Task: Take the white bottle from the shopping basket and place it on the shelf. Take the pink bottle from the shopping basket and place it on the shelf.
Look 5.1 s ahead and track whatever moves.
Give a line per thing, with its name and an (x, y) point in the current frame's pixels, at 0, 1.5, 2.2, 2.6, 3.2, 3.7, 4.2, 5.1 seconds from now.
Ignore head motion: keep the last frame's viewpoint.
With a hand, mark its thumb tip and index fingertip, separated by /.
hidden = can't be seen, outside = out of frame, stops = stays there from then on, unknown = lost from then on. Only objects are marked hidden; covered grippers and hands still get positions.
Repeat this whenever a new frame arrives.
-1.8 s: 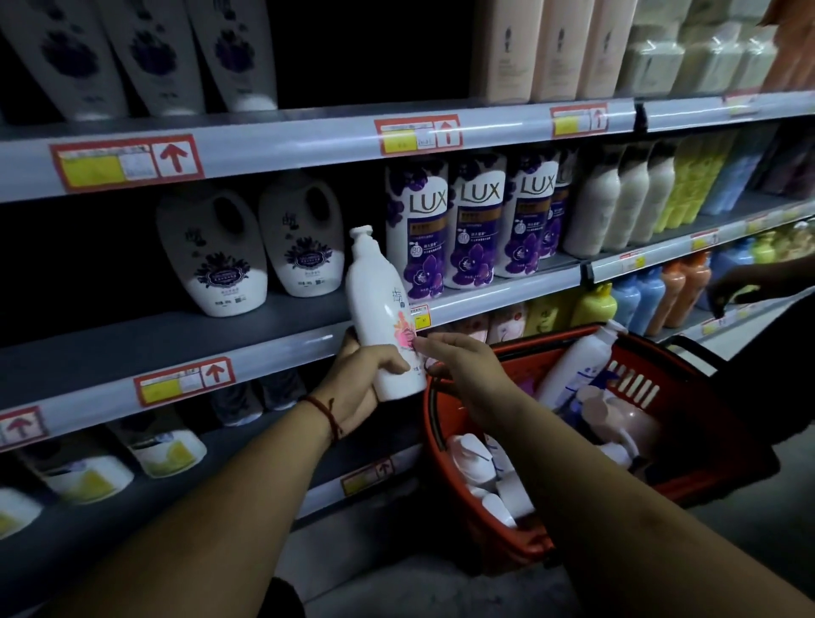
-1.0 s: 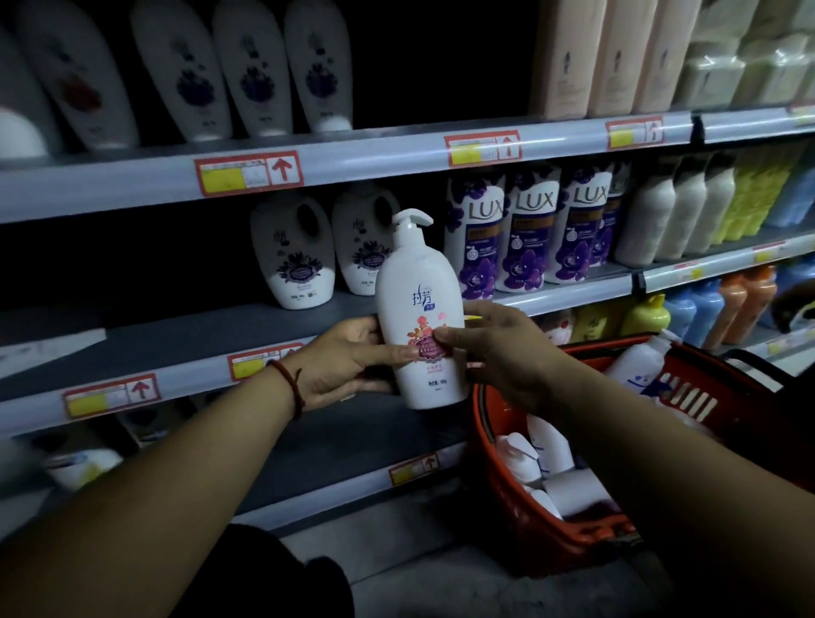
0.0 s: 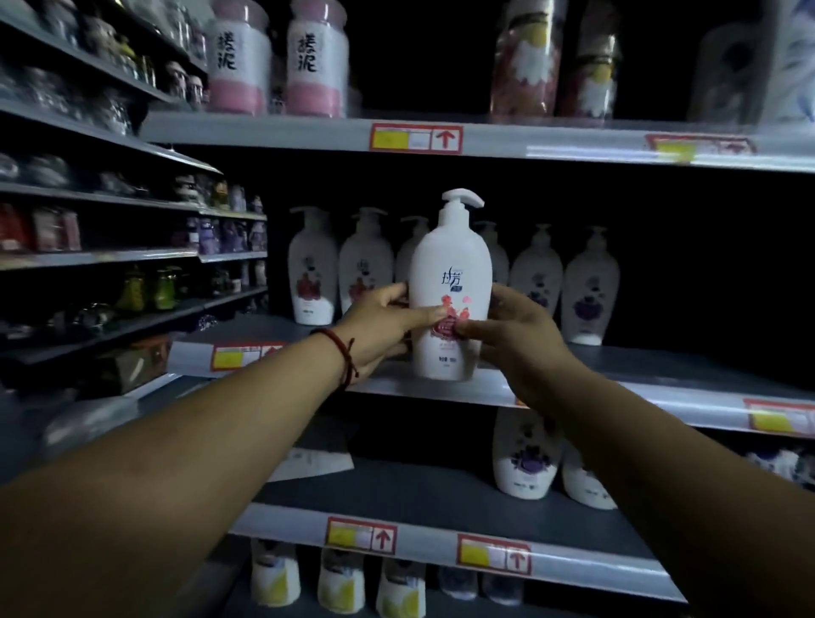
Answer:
white pump bottle with red flower label: (450, 296) (418, 279) stops
left hand: (445, 316)/(433, 291) (398, 327)/(386, 331) (510, 370)/(495, 332) (740, 494)/(712, 419) outside outside outside outside
right hand: (454, 332)/(458, 295) (418, 316)/(436, 314) (531, 367)/(541, 330) (759, 491)/(762, 420) outside outside outside outside

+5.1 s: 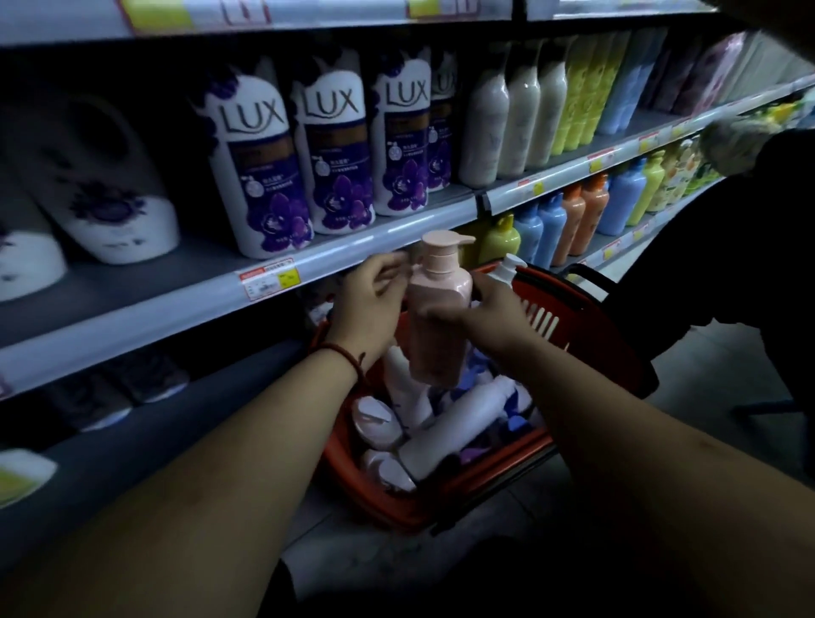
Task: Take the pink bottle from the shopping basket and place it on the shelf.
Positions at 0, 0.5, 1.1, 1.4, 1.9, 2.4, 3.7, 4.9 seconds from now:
pink pump bottle: (438, 316) (364, 304) (238, 260) outside outside outside hidden hidden
white pump bottle with red flower label: (502, 274) (502, 274) (502, 274) (502, 274) (502, 274) (502, 274) (502, 274) (483, 292)
left hand: (410, 280)/(414, 259) (371, 360)/(354, 321) (244, 324)/(239, 286) (122, 68)/(88, 5) outside outside (452, 344)/(448, 298) (458, 321)/(461, 308)
right hand: (425, 312)/(441, 283) (350, 272)/(363, 281) (266, 305)/(242, 243) (126, 7)/outside outside outside (479, 332)/(506, 295) (480, 289)/(500, 302)

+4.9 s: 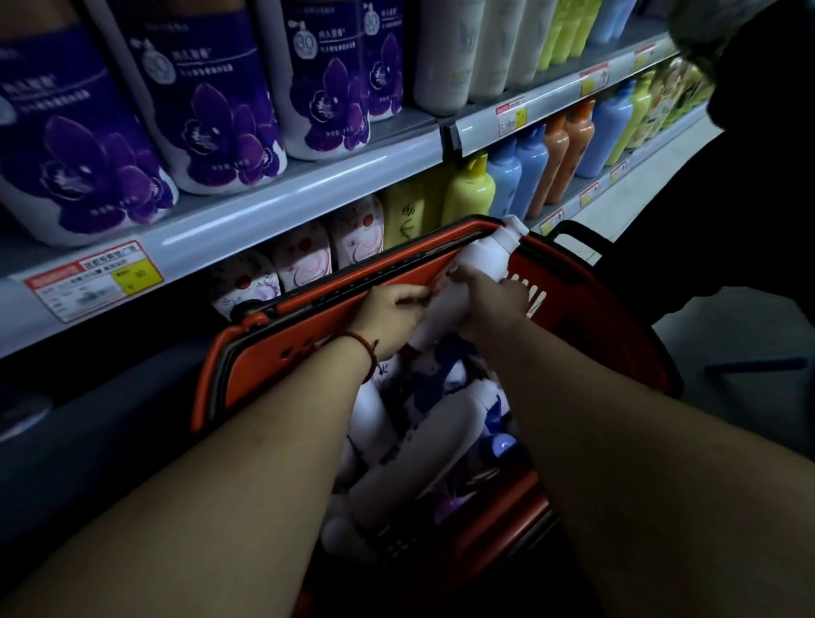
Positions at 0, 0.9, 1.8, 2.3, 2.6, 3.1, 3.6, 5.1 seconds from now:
white pump bottle with red flower label: (461, 287) (121, 344) hidden hidden hidden hidden hidden hidden
left hand: (420, 308)/(424, 289) (131, 392)/(171, 351) unknown
right hand: (449, 266)/(475, 278) (191, 379)/(206, 355) unknown

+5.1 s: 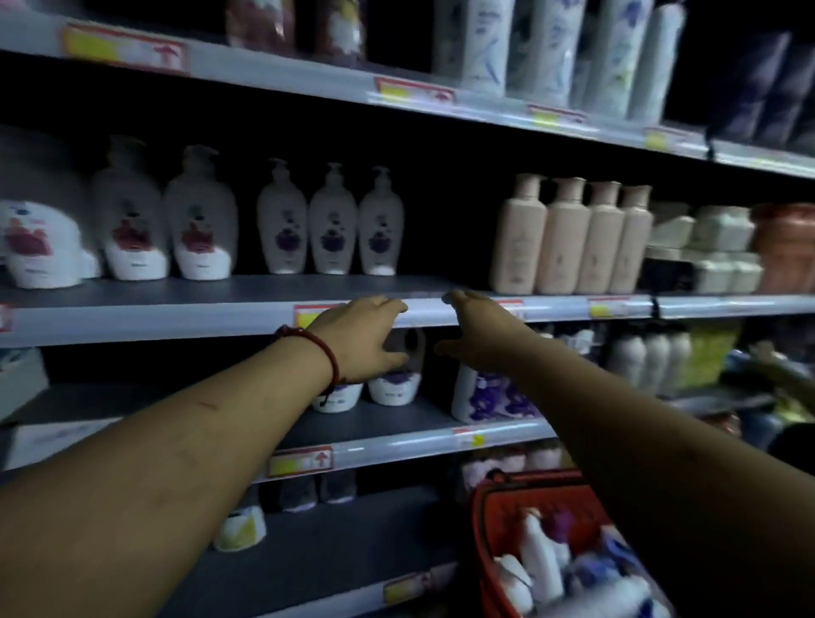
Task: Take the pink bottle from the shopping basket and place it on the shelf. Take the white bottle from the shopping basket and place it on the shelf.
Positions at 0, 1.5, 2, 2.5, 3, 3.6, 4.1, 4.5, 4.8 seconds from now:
white pump bottle with purple flower label: (599, 599) (608, 595) (610, 566) (596, 509) (584, 490) (492, 408) (364, 263) (295, 211) (275, 223)
left hand: (411, 355)/(407, 300) outside/(577, 582) (608, 578)/(589, 563) (599, 534)/(587, 518) (578, 508)/(575, 494) (482, 427)/(478, 409) (361, 288)/(359, 276) (293, 235)/(286, 218) (279, 255)/(264, 240)
right hand: (434, 346)/(447, 300) (656, 594)/(650, 584) (645, 552)/(639, 537) (578, 491)/(586, 507) (575, 489)/(575, 488) (496, 429)/(497, 401) (363, 280)/(371, 267) (293, 227)/(303, 219) (275, 250)/(292, 234)

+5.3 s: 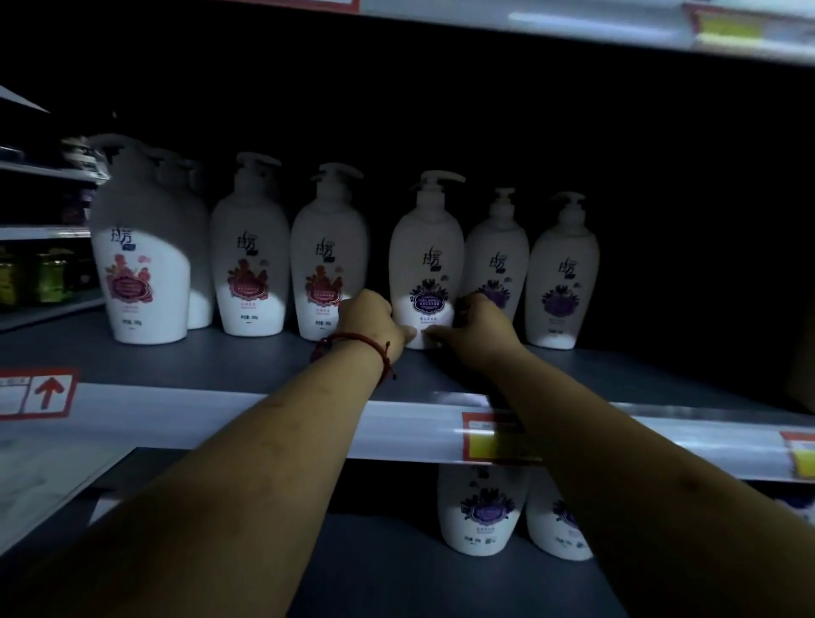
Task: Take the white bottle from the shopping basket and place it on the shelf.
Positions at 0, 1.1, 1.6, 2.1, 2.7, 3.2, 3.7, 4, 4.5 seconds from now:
left hand: (414, 330)/(393, 334) (691, 468)/(634, 372) outside outside outside outside outside outside outside
right hand: (425, 329)/(452, 310) (698, 462)/(697, 397) outside outside outside outside outside outside outside

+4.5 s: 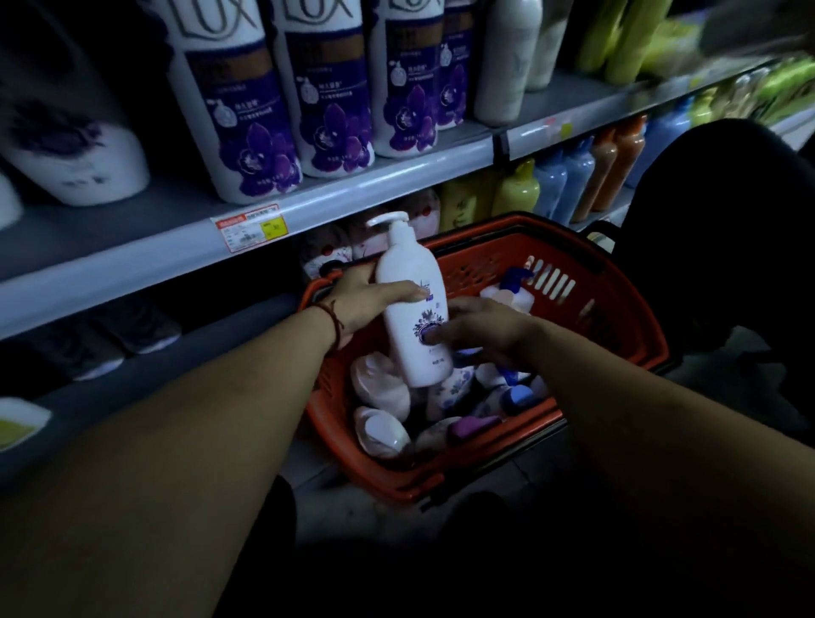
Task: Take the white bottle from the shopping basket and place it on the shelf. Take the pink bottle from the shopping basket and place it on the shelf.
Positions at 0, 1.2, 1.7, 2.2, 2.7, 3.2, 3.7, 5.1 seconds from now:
white pump bottle with purple flower label: (414, 306) hidden hidden hidden outside outside hidden hidden
left hand: (428, 297)/(418, 279) outside unknown
right hand: (424, 337)/(423, 326) outside unknown

